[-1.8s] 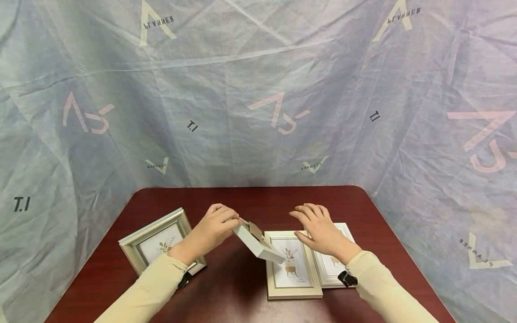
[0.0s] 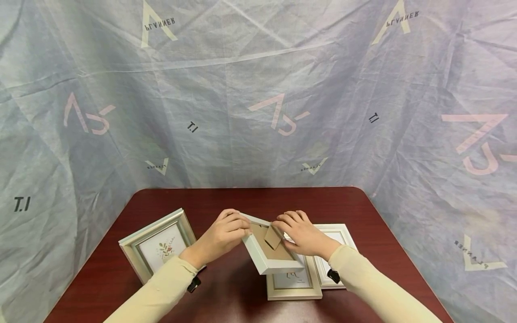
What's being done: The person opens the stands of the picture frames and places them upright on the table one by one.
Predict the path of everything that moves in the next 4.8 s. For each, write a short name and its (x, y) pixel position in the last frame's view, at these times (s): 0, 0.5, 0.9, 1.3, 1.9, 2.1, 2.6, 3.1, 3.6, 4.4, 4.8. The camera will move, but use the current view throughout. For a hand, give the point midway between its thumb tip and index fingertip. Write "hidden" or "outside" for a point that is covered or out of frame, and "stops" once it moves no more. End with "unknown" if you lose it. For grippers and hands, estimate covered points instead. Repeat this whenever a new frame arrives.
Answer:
pale green picture frame: (271, 246) (271, 247) (269, 247) (268, 247) (269, 249) (269, 249) (269, 249) (266, 249) (262, 248) (255, 247) (252, 245)
left hand: (251, 235) (252, 238) (252, 238) (249, 238) (251, 239) (251, 239) (251, 240) (246, 239) (240, 235) (240, 232) (242, 229)
right hand: (278, 233) (277, 234) (280, 233) (284, 228) (281, 231) (281, 231) (281, 232) (288, 230) (302, 233) stops

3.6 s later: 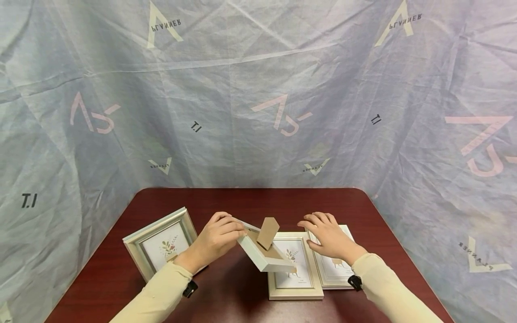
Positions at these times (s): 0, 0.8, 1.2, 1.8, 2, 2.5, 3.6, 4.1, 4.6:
pale green picture frame: (265, 247) (257, 246) (255, 244) (250, 243) (250, 244) (250, 244) (241, 236) (236, 236) (234, 236)
left hand: (243, 234) (243, 231) (245, 228) (247, 225) (247, 225) (248, 225) (239, 213) (236, 211) (234, 212)
right hand: (304, 233) (308, 233) (304, 234) (291, 244) (285, 247) (277, 248) (267, 240) (262, 240) (259, 240)

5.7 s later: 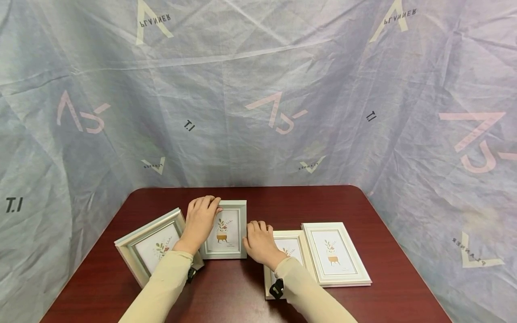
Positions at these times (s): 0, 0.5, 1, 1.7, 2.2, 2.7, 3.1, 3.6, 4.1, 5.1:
left hand: (221, 204) (221, 204) (230, 206) (254, 218) (265, 234) (270, 238) (275, 239) (277, 235) (276, 235) (271, 237)
right hand: (247, 233) (247, 233) (254, 237) (278, 238) (290, 242) (294, 243) (298, 241) (303, 237) stops

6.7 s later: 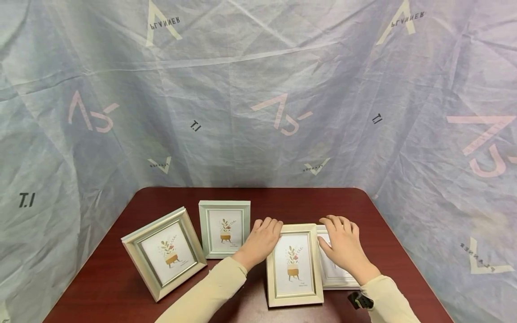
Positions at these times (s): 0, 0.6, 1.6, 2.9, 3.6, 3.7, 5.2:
cream picture frame with gold trim: (293, 264) (291, 263) (286, 247) (286, 251) (287, 249) (288, 250) (294, 258)
left hand: (282, 229) (281, 233) (277, 218) (287, 235) (281, 233) (279, 233) (279, 240)
right hand: (321, 230) (324, 232) (326, 228) (329, 232) (327, 233) (326, 234) (309, 241)

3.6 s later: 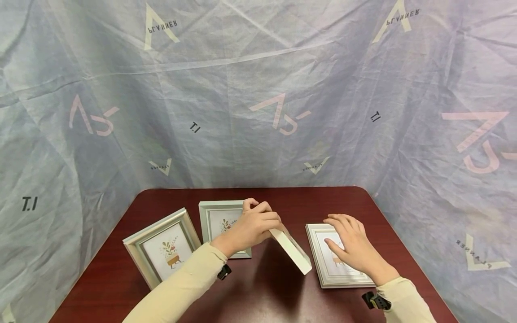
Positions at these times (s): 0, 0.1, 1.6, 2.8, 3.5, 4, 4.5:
cream picture frame with gold trim: (287, 248) (288, 249) (295, 256) stops
left hand: (281, 232) (279, 232) (279, 239) (280, 242) stops
right hand: (327, 231) (326, 232) (309, 239) (299, 239) (305, 237) stops

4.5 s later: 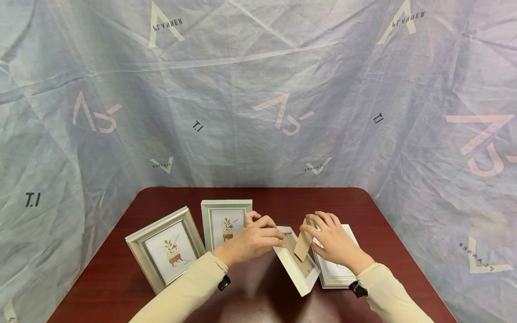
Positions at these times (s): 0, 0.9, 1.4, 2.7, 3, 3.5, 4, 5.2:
cream picture frame with gold trim: (296, 260) (296, 260) (295, 259) (289, 246) stops
left hand: (282, 246) (280, 242) (283, 241) (284, 228) (282, 225) (281, 224) (280, 222) (278, 218)
right hand: (308, 236) (310, 235) (322, 231) (330, 230) (328, 231) (319, 237) (312, 239) (310, 238)

